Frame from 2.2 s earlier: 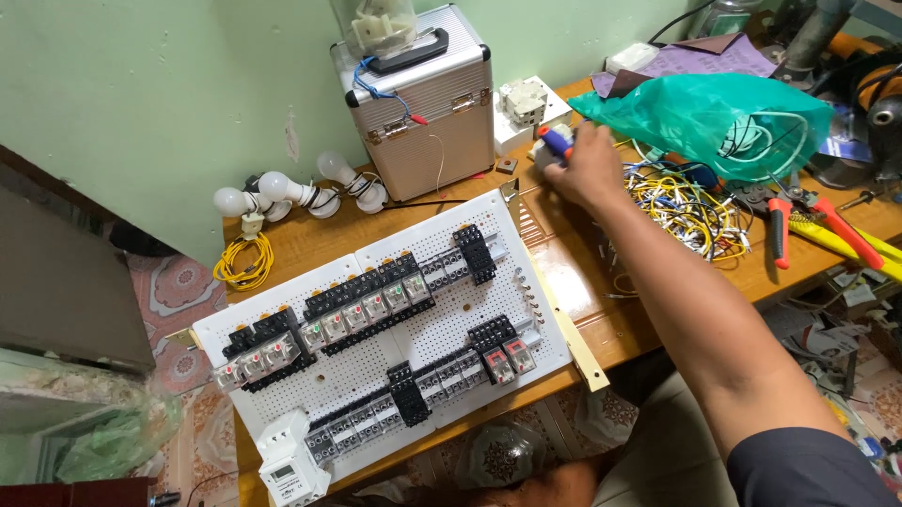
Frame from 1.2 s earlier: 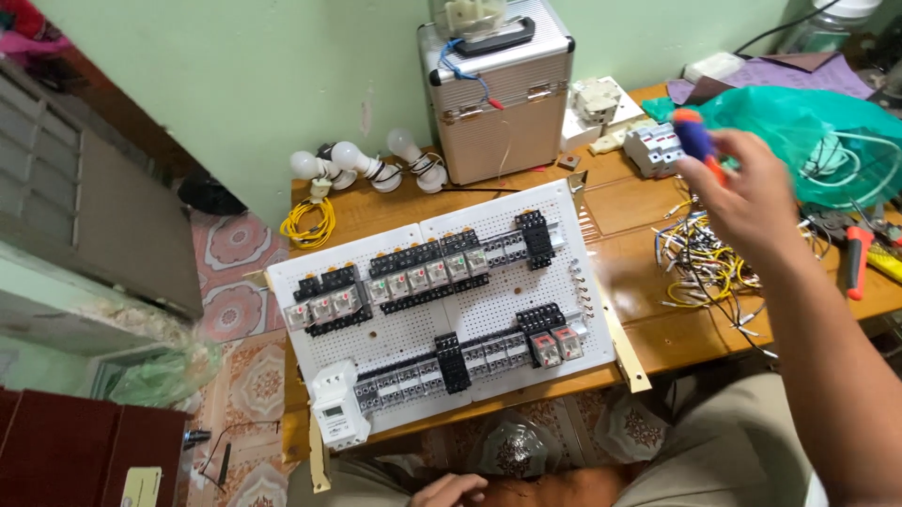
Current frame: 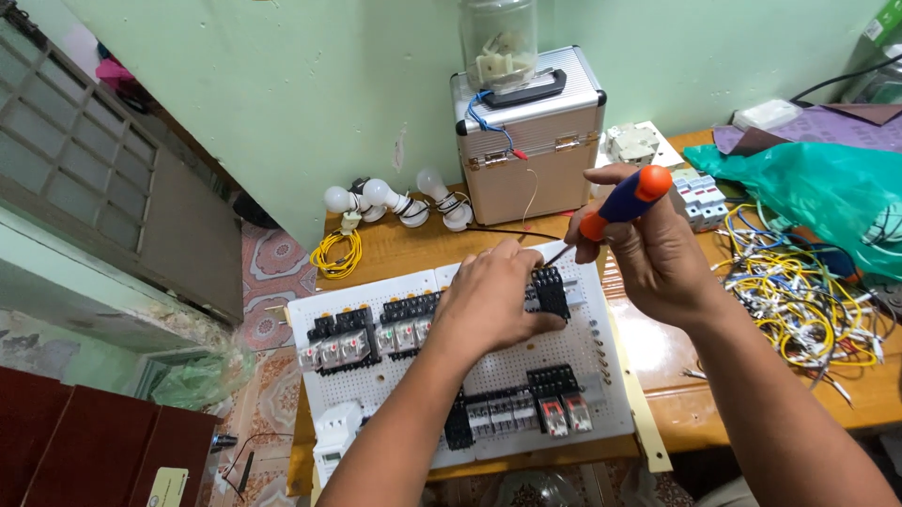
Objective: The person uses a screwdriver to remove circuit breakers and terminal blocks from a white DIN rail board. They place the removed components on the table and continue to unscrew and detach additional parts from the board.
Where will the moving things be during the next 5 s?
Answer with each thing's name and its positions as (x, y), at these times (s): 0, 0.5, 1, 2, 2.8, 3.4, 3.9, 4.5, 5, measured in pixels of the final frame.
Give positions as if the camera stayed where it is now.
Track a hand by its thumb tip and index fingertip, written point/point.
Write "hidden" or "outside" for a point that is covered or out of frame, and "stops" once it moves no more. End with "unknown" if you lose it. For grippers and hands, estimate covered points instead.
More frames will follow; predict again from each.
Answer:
blue and orange screwdriver: (599, 221) (565, 267) (591, 326) (569, 281) (654, 231) (657, 238) (625, 249) (594, 243) (694, 320)
black relay socket: (551, 293) (551, 293) (551, 293) (551, 302) (646, 261) (631, 256) hidden hidden (576, 253)
left hand: (557, 329)/(536, 266) (552, 329)/(533, 264) (549, 333)/(537, 260) (538, 325)/(532, 288) (549, 344)/(545, 276) (552, 345)/(547, 280) (494, 327)/(508, 290) (487, 329)/(498, 287) (429, 341)/(416, 322)
right hand: (607, 223)/(589, 183) (565, 270)/(550, 241) (572, 337)/(568, 309) (537, 315)/(563, 280) (655, 255)/(653, 229) (653, 255)/(651, 232) (619, 264)/(630, 231) (582, 261)/(587, 226) (680, 332)/(667, 325)

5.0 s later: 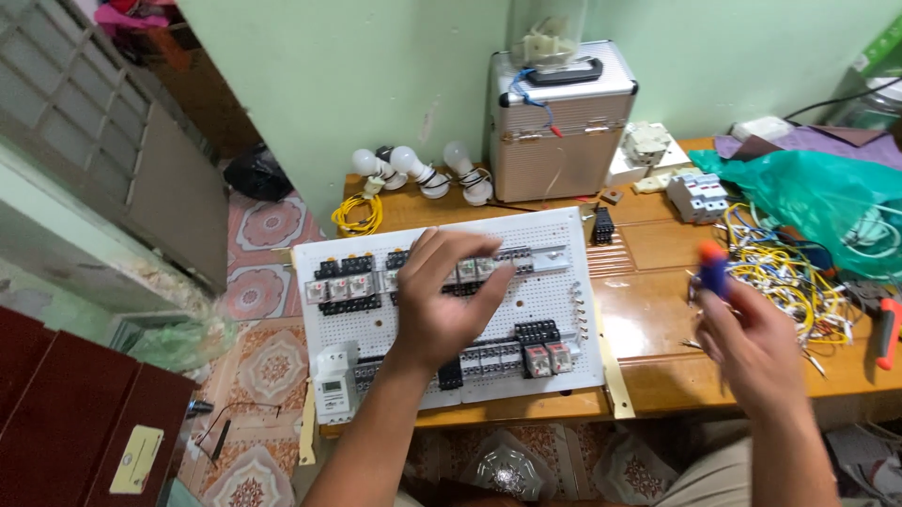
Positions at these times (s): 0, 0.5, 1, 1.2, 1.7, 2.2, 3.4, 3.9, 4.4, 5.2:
blue and orange screwdriver: (715, 286) (763, 449) (671, 452) (619, 453) (628, 427) (525, 446) (469, 381) (492, 460) (480, 429) (450, 358)
left hand: (510, 267)/(499, 249) (318, 385)/(306, 374) (324, 420)/(295, 396) (350, 422)/(310, 397) (344, 431)/(300, 419) (349, 431)/(315, 415) (402, 432)/(402, 418) (431, 383)/(449, 339) (442, 390)/(450, 338) (441, 388)/(447, 331)
right hand: (702, 295)/(687, 292) (776, 444)/(765, 427) unknown

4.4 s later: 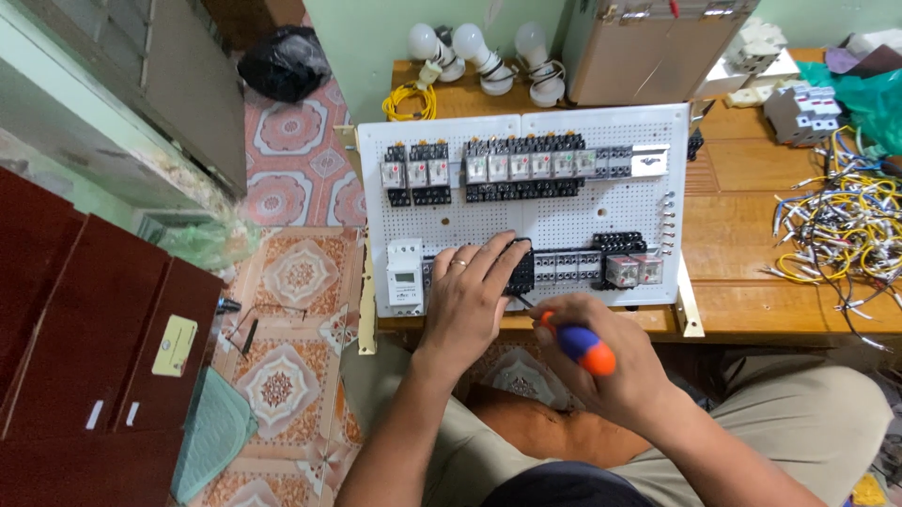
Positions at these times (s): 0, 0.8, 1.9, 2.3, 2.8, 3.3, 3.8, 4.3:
blue and orange screwdriver: (564, 334) (543, 258) (701, 387) (764, 316) (757, 107) (715, 116) (883, 189) (702, 378)
black relay socket: (520, 270) hidden (647, 369) (698, 303) (732, 131) (692, 151) (739, 126) (739, 126)
left hand: (503, 298)/(523, 243) (504, 296)/(521, 235) (660, 386)/(670, 327) (660, 403)/(643, 339) unknown
right hand: (543, 338)/(546, 323) (527, 285)/(539, 269) (650, 396)/(680, 354) (725, 309)/(739, 280) (739, 123)/(759, 101) (689, 126)/(719, 115) (845, 171)/(831, 187) (687, 391)/(693, 371)

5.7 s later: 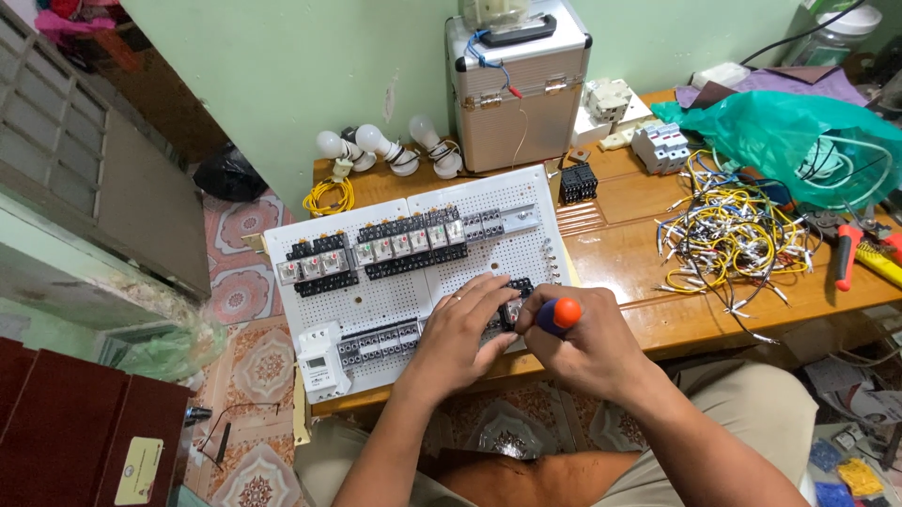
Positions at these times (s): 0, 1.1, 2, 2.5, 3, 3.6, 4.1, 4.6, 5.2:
blue and orange screwdriver: (552, 317) (626, 414) (685, 291) (628, 151) (605, 149) (625, 138) (671, 354) (600, 381) (588, 366)
red-tab relay on black socket: (513, 308) (564, 386) (615, 266) (619, 178) (603, 180) stops
left hand: (509, 339)/(516, 292) (574, 397)/(565, 368) (512, 432)/(500, 389) (509, 429)/(497, 393) (508, 429)/(500, 396) (507, 426)/(499, 397) (511, 383)/(499, 363) (522, 329)/(534, 294) (526, 327)/(535, 297)
right hand: (539, 326)/(525, 330) (568, 421)/(584, 380) (637, 288)/(644, 252) (622, 168)/(632, 158) (604, 164)/(611, 156) (606, 154)/(621, 143) (679, 364)/(677, 345) (599, 403)/(602, 379) (585, 384)/(584, 363)

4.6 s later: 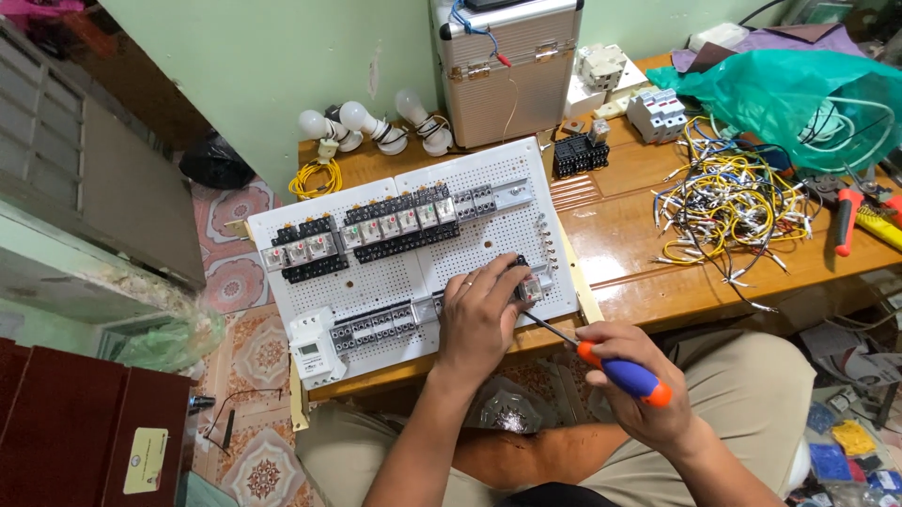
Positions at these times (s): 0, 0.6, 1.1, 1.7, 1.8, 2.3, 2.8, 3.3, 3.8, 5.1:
blue and orange screwdriver: (595, 356) (583, 342) (586, 275) (613, 345) (609, 348) (673, 201) (624, 108) (621, 101) (630, 234) (466, 134)
red-tab relay on black socket: (526, 283) (526, 283) (526, 280) (563, 298) (564, 300) (628, 214) (618, 150) (614, 138) stops
left hand: (516, 307)/(526, 271) (520, 305)/(528, 274) (527, 293)/(526, 264) (561, 314)/(553, 284) (572, 326)/(560, 299) (551, 394)/(526, 349) (532, 397)/(519, 365) (531, 390)/(520, 364) (508, 363)/(495, 339) (458, 231)/(415, 171)
right hand: (594, 379)/(596, 354) (580, 359)/(578, 339) (562, 287)/(565, 275) (561, 331)/(573, 293) (565, 332)/(574, 301) (652, 211)/(653, 194) (622, 122)/(630, 125) (606, 113)/(620, 102) (608, 239)/(612, 222) (438, 159)/(452, 128)

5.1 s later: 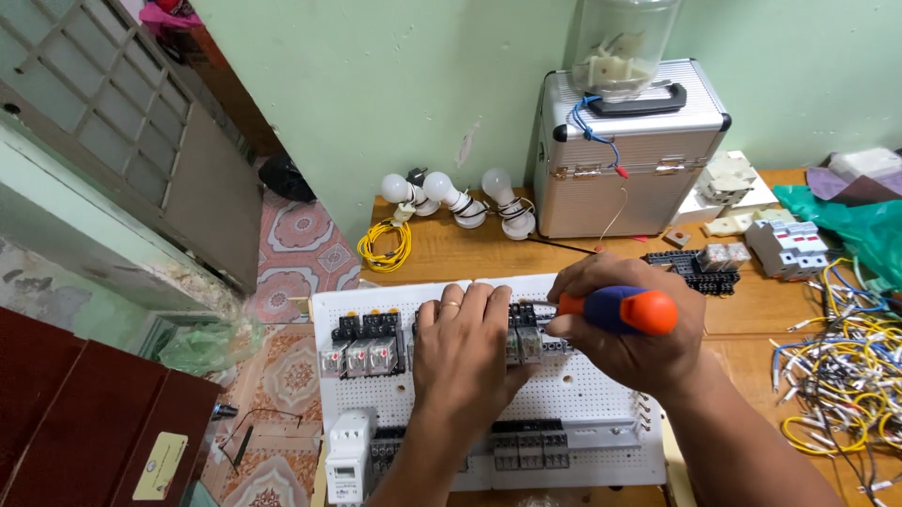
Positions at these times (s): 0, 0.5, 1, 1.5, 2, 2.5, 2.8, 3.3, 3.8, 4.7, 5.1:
blue and orange screwdriver: (592, 306) (583, 316) (592, 282) (563, 398) (613, 410) (567, 395) (549, 398) (840, 208) (811, 236) (773, 241) (772, 250)
green-tab relay on black socket: (528, 338) (528, 338) (528, 338) (528, 338) (528, 338) (526, 339) (527, 338) (777, 245) (776, 272) (746, 275) (746, 277)
left hand: (540, 368)/(504, 293) (535, 369)/(519, 304) (540, 371)/(524, 305) (520, 362)/(527, 306) (510, 369)/(529, 310) (502, 361)/(529, 317) (504, 377)/(528, 310) (536, 392)/(517, 307) stops
right hand: (551, 329)/(574, 291) (547, 324)/(556, 302) (559, 303)/(564, 289) (554, 395)/(552, 388) (583, 423)/(578, 399) (557, 412)/(537, 382) (572, 392)/(541, 375) (802, 230)/(855, 237) (798, 255)/(823, 261) (753, 256)/(772, 264) (737, 259)/(766, 256)

